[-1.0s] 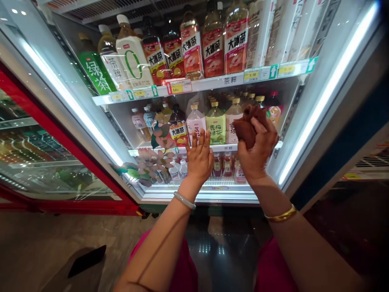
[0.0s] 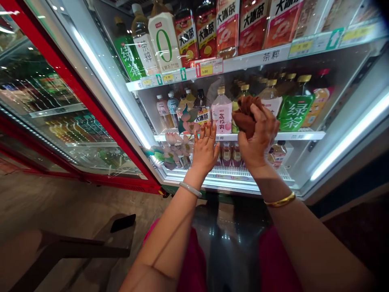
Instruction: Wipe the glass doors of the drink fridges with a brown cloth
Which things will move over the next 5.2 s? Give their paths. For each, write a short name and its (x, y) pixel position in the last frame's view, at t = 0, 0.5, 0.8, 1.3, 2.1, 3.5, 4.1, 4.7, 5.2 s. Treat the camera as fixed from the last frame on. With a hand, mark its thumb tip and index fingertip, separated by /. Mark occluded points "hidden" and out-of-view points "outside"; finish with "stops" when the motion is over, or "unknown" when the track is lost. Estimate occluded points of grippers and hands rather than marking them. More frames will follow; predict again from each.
brown cloth: (246, 117) (266, 117) (242, 130) (265, 125) (251, 132) (268, 133) (257, 152) (262, 153) (274, 139)
left hand: (218, 143)/(215, 124) (219, 147)/(217, 127) (225, 142)/(224, 123) (239, 140)/(239, 119) (239, 141)/(242, 119) (247, 150)/(251, 128) (248, 154)/(250, 131) (252, 158)/(254, 134) (255, 160)/(257, 139)
right hand: (241, 134)/(244, 111) (257, 135)/(260, 114) (248, 141)/(242, 128) (264, 137)/(262, 122) (258, 140)/(256, 122) (272, 142)/(272, 126) (264, 156)/(259, 140) (264, 156)/(262, 142) (277, 148)/(283, 129)

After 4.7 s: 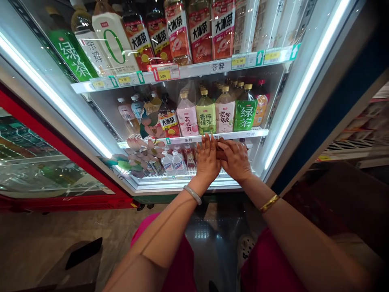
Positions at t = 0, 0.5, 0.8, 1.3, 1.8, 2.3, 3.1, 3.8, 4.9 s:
brown cloth: (222, 152) (229, 139) (233, 137) (227, 144) (256, 138) (260, 134) (294, 40) outside outside
left hand: (215, 157)/(213, 136) (219, 159)/(217, 140) (219, 159)/(218, 140) (219, 159)/(217, 139) (221, 159)/(218, 138) (221, 154)/(221, 138) (235, 96)/(243, 57) outside outside
right hand: (224, 155)/(221, 142) (232, 147)/(233, 130) (232, 144)/(238, 128) (228, 149)/(230, 134) (252, 142)/(263, 126) (254, 137)/(268, 122) (279, 58)/(294, 20) outside unknown

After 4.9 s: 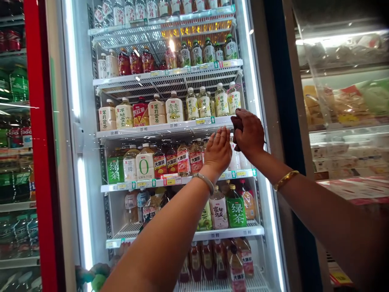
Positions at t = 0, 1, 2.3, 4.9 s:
brown cloth: (238, 127) (217, 137) (195, 145) (124, 110)
left hand: (229, 146)/(229, 130) (203, 146)/(201, 129) (177, 151)/(176, 135) (110, 129)/(112, 115)
right hand: (239, 132)/(234, 119) (208, 144)/(203, 136) (186, 155)/(180, 148) (118, 124)/(109, 112)

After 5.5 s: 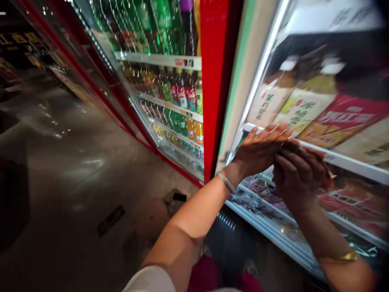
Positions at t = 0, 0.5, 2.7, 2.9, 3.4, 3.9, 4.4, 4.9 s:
brown cloth: (299, 157) hidden (200, 98) (206, 112) (209, 107) (203, 107) (188, 98) (191, 126)
left hand: (277, 150)/(285, 131) (246, 138)/(256, 120) (187, 103)/(194, 92) (190, 105)/(196, 91) (196, 113)/(199, 100) (186, 108)/(191, 93) (178, 111)/(173, 95) (181, 121)/(177, 109)

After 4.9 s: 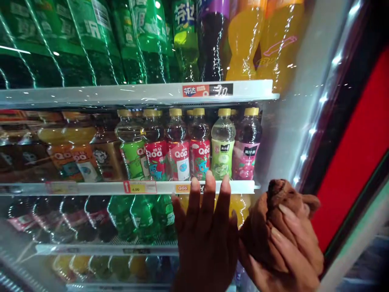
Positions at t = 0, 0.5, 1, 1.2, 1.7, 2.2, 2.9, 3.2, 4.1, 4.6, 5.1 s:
brown cloth: (277, 221) (254, 238) (259, 267) (269, 221) (270, 245) (250, 264) (221, 240) (198, 245) (213, 250) (199, 253) (194, 240)
left hand: (225, 218)/(226, 187) (223, 223)/(230, 202) (216, 250)/(222, 225) (218, 245)/(222, 222) (217, 247)/(222, 227) (196, 238)/(196, 220) (187, 219)/(183, 202) (187, 222)/(183, 205) (182, 222)/(184, 202) (185, 222)/(183, 205) (183, 227)/(182, 208)
right hand: (242, 234)/(270, 235) (238, 253)/(243, 249) (256, 282)/(235, 267) (264, 251)/(245, 230) (256, 260)/(246, 243) (247, 282)/(226, 267) (217, 265)/(201, 250) (191, 267)/(178, 253) (206, 252)/(194, 249) (200, 269)/(188, 268) (190, 251)/(178, 248)

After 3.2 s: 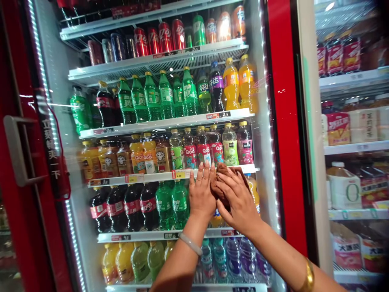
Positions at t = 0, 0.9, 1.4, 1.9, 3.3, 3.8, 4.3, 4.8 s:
brown cloth: (224, 183) (232, 183) (225, 191) (221, 178) (193, 204) (185, 189) (194, 190) (200, 189)
left hand: (215, 182)/(213, 165) (212, 182)/(213, 165) (214, 182)/(213, 166) (214, 183)/(213, 166) (183, 190)/(178, 175) (182, 190)/(178, 175) (182, 189)/(178, 174) (184, 198)/(180, 183)
right hand: (222, 199)/(215, 184) (229, 190)/(222, 180) (227, 204)/(220, 193) (220, 190)/(215, 177) (192, 208)/(184, 199) (186, 201)/(181, 191) (192, 199)/(188, 190) (197, 200)/(192, 190)

